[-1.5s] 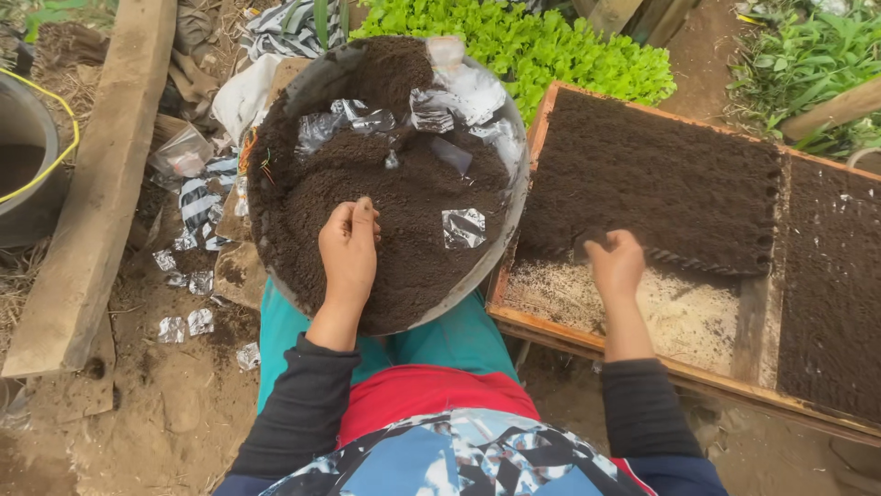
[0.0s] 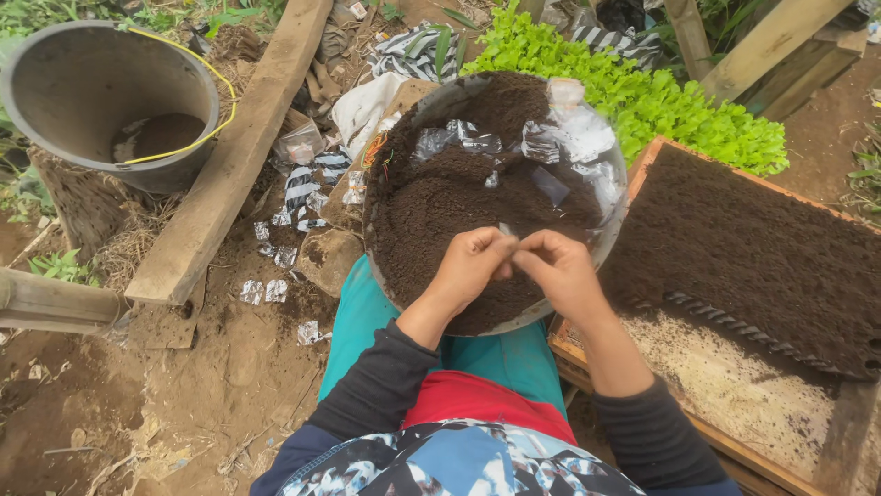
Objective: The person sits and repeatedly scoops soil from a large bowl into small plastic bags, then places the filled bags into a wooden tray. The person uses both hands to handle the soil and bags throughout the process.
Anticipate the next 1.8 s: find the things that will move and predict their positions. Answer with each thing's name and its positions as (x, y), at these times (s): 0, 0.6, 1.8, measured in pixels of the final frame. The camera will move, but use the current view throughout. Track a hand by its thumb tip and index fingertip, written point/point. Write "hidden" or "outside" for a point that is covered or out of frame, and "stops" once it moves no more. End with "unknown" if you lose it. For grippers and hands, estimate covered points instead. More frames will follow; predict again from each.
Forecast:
small silvery plastic bag: (508, 237) (467, 231) (488, 241)
left hand: (514, 238)/(515, 252) (458, 215)/(461, 209) (481, 252)/(471, 255)
right hand: (513, 256)/(512, 247) (466, 214)/(472, 186) (519, 209)/(523, 192)

